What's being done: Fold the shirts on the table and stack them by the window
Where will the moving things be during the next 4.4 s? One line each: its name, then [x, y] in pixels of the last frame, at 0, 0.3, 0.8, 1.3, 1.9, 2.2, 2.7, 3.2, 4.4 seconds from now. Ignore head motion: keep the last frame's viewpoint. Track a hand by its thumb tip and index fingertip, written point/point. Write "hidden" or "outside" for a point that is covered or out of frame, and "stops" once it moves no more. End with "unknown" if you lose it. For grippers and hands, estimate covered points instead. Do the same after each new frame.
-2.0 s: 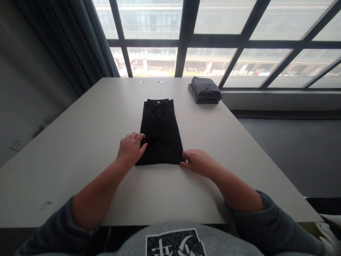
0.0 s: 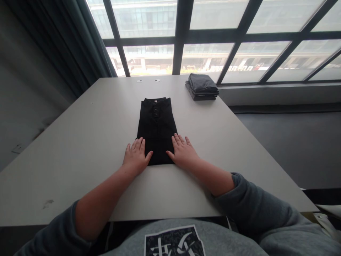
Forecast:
black shirt: [157, 129] [157, 130] [157, 130] [158, 129] [159, 131] [160, 132] [160, 132] [159, 131] [159, 149]
left hand: [150, 150]/[146, 139] [144, 147]/[140, 138] [137, 143]/[143, 137] [140, 124]/[140, 119] [146, 111]/[145, 108] [147, 112]/[146, 109] [145, 116]/[146, 112] [146, 133]/[146, 131] unknown
right hand: [166, 151]/[171, 137] [167, 151]/[168, 138] [163, 142]/[155, 139] [168, 126]/[164, 122] [168, 110]/[167, 106] [167, 111]/[166, 107] [168, 117]/[167, 112] [171, 124]/[169, 123] [186, 194]/[188, 195]

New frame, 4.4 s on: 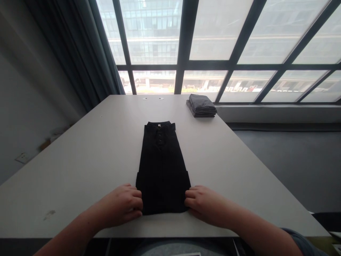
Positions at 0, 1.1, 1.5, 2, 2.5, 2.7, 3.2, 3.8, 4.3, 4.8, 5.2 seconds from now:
black shirt: [162, 162] [163, 168] [162, 167] [162, 164] [162, 169] [162, 170] [162, 170] [162, 169] [162, 169] [162, 171] [162, 172]
right hand: [189, 210]/[191, 211] [170, 129]/[168, 123] [170, 126]/[171, 116] [172, 124]/[171, 118] [177, 137]/[171, 135] [180, 144]/[171, 144] [168, 140]/[169, 132] [176, 141]/[176, 136] [176, 140]/[179, 141] [180, 144]/[180, 143] [179, 142]/[180, 139]

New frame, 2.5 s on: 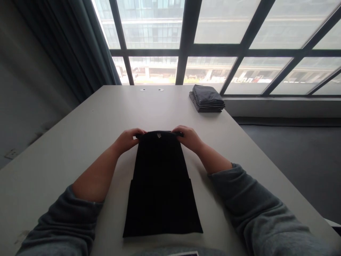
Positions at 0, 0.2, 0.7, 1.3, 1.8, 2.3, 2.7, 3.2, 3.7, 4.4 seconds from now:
left hand: [145, 139]/[145, 136] [140, 146]/[146, 144] [153, 140]/[155, 134] [144, 142]/[140, 133] [144, 141]/[140, 137] [173, 153]/[176, 143] [173, 142]/[176, 139] [172, 143]/[177, 141] [174, 150]/[177, 146] [175, 156]/[181, 151]
right hand: [179, 137]/[172, 134] [182, 145]/[171, 145] [168, 140]/[169, 130] [177, 141]/[177, 134] [178, 140]/[180, 141] [182, 144]/[181, 143] [181, 143]/[181, 139] [182, 143]/[178, 144] [180, 146]/[178, 146] [187, 143]/[176, 140]

